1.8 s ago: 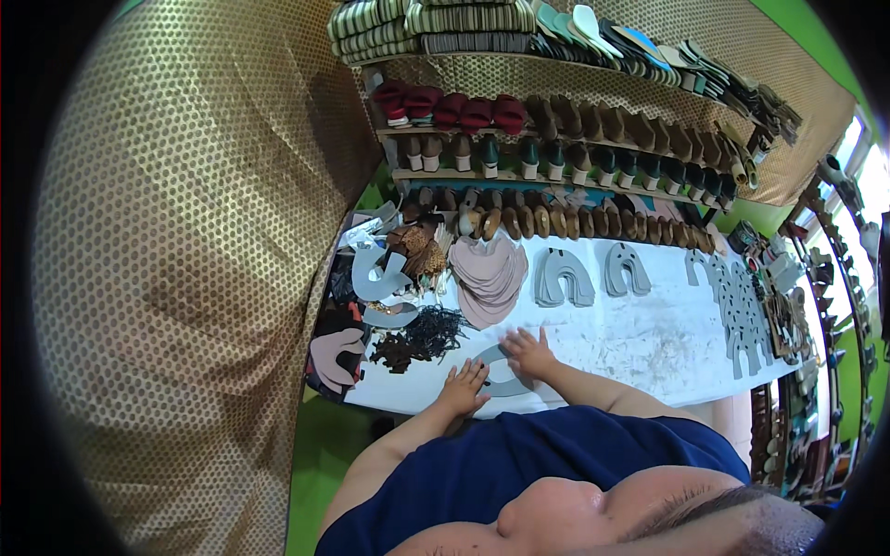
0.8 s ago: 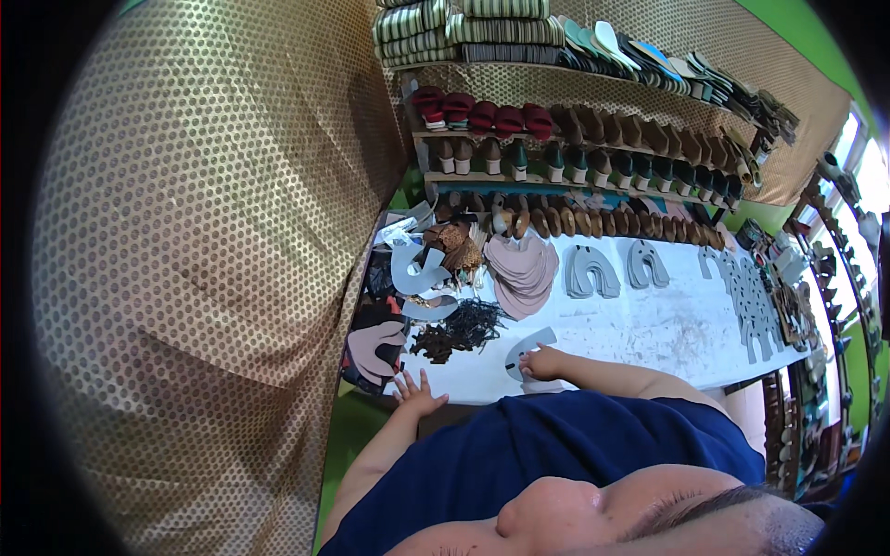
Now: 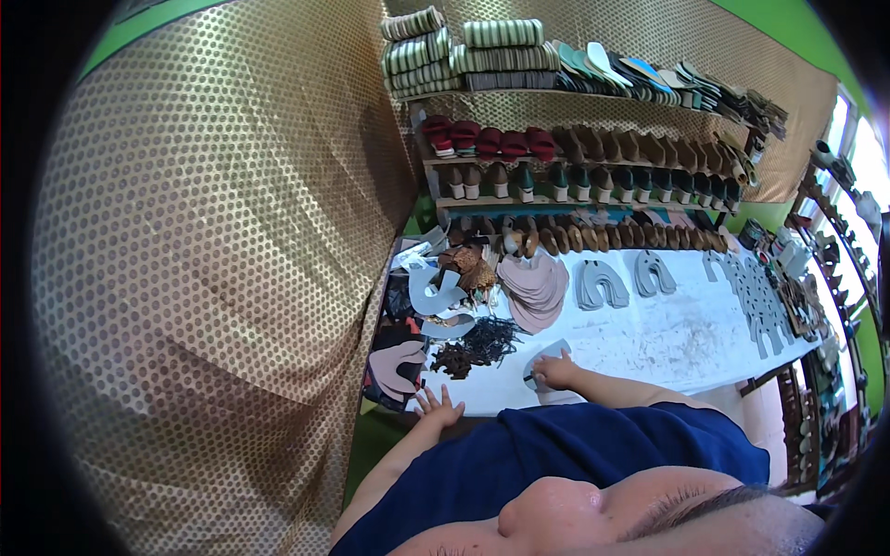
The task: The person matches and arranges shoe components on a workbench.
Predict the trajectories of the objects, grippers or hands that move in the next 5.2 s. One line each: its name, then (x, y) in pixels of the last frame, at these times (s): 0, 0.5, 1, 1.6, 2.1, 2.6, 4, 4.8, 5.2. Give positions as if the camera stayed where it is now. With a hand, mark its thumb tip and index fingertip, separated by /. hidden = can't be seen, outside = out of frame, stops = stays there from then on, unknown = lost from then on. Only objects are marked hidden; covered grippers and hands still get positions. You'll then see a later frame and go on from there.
gray U-shaped shoe upper: (537, 373) (537, 373) (537, 373) (537, 373) (537, 373) (537, 373) (581, 351) stops
left hand: (465, 406)/(441, 387) (466, 403)/(442, 385) (461, 403)/(437, 384) (511, 382)/(490, 379) (515, 381)/(500, 379) (537, 373)/(526, 369) (582, 365)/(572, 340) (513, 404)/(483, 379) (506, 395)/(486, 379)
right hand: (538, 380)/(536, 375) (544, 386)/(537, 382) (598, 353)/(592, 339) (649, 360)/(646, 336) unknown

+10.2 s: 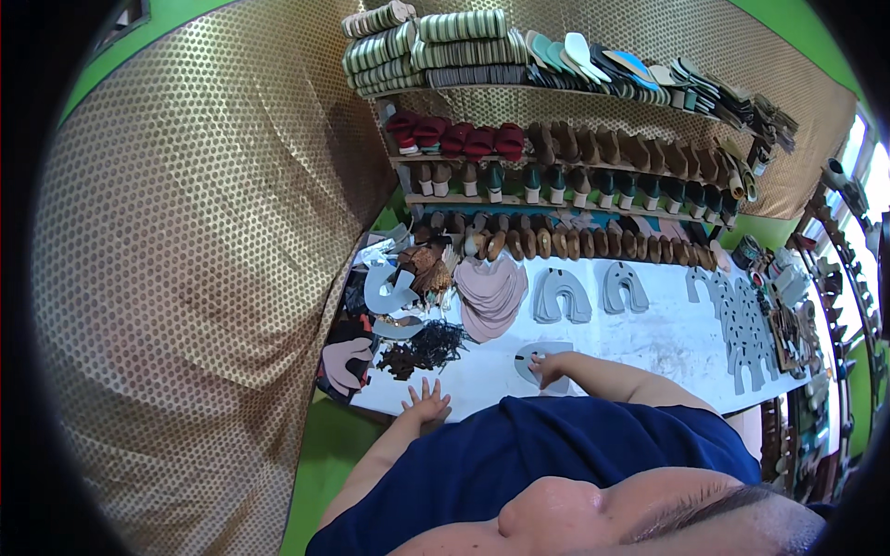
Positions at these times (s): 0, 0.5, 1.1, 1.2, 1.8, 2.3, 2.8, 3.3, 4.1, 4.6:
right hand: (537, 389)/(528, 368) (541, 388)/(524, 368) (537, 379)/(530, 356) (536, 382)/(529, 364) (533, 376)/(530, 357) (534, 383)/(535, 378) (536, 370)/(532, 363) (534, 371)/(526, 346) (534, 361)/(534, 357) (535, 376)/(536, 363)

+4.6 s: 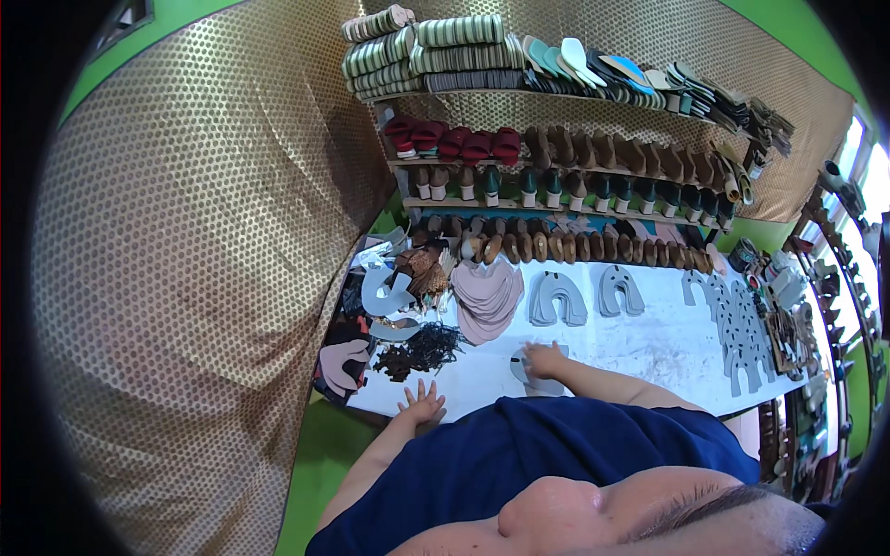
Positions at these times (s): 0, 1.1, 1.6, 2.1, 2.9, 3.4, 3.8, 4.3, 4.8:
gray U-shaped shoe upper: (524, 364) (524, 364) (524, 364) (524, 364) (524, 364) (524, 364) (524, 364) (529, 368) (586, 323)
right hand: (530, 378)/(531, 365) (530, 389)/(535, 375) (527, 378)/(525, 364) (535, 389)/(531, 373) (535, 397)/(527, 383) (536, 376)/(533, 359) (535, 379)/(531, 373) (524, 369)/(520, 364) (588, 326)/(585, 321)

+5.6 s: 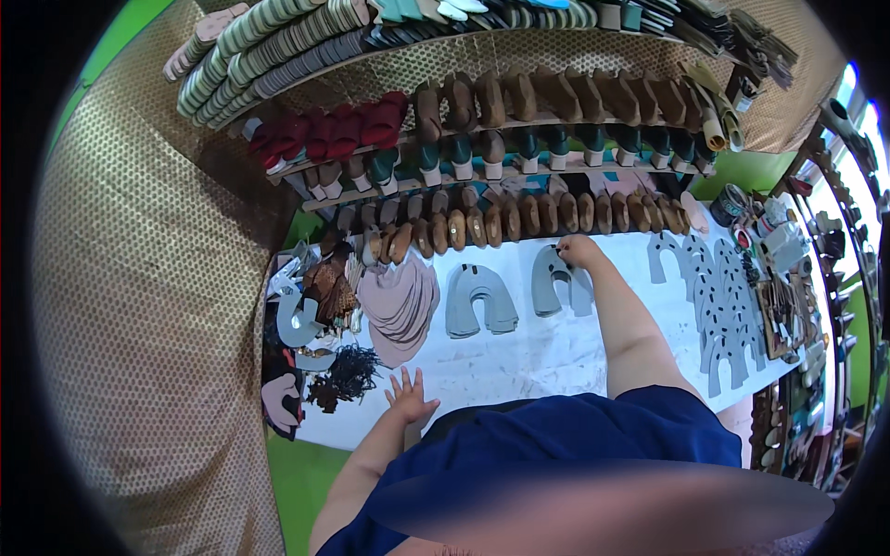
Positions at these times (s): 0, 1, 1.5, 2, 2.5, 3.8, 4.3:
gray U-shaped shoe upper: (478, 284) (478, 284) (478, 284) (483, 293) (513, 346) (429, 393) (427, 398)
right hand: (562, 256)/(561, 250) (532, 283)/(543, 257) (480, 281)/(481, 259) (491, 288)/(490, 283) (528, 335)/(523, 333) (443, 396)/(441, 371) (484, 405)/(492, 378)

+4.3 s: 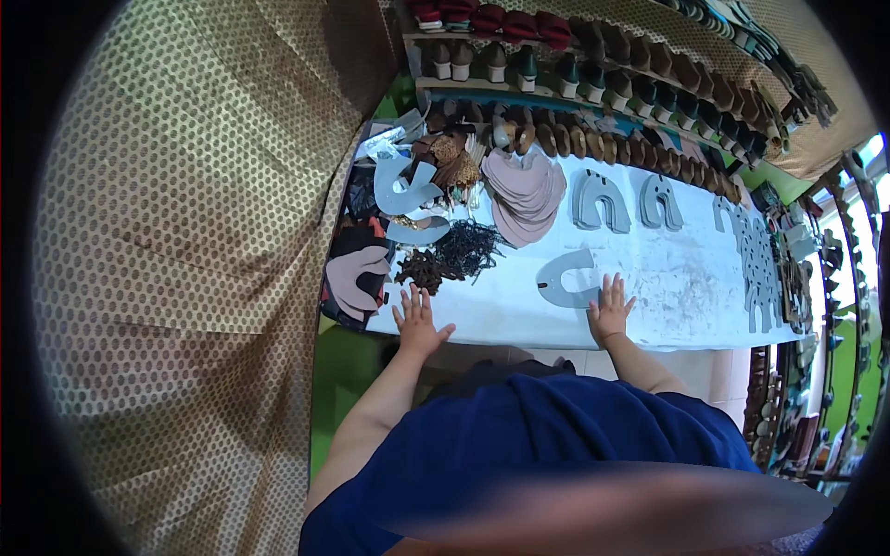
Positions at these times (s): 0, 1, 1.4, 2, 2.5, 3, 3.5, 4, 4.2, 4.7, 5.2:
gray U-shaped shoe upper: (553, 281) (553, 281) (553, 281) (553, 281) (553, 281) (553, 281) (553, 281) (562, 274) (614, 302) (556, 292) (551, 294)
small black strip: hidden (430, 282) (529, 290) (549, 280) (547, 280) (549, 279) (574, 271) (636, 283) (633, 283) (639, 287) (562, 286)
left hand: (453, 327)/(422, 287) (438, 279)/(436, 279) (526, 292)/(518, 298) (543, 312)/(537, 283) (552, 313)/(548, 285) unknown
right hand: (589, 306)/(601, 278) (584, 304)/(597, 280) (531, 297)/(533, 293) (555, 282)/(553, 278) (552, 281)/(551, 278) (558, 285)/(551, 278) (579, 274)/(579, 270) (639, 285)/(640, 283) (637, 287)/(638, 285) (640, 292)/(642, 289) (568, 287)/(569, 285)

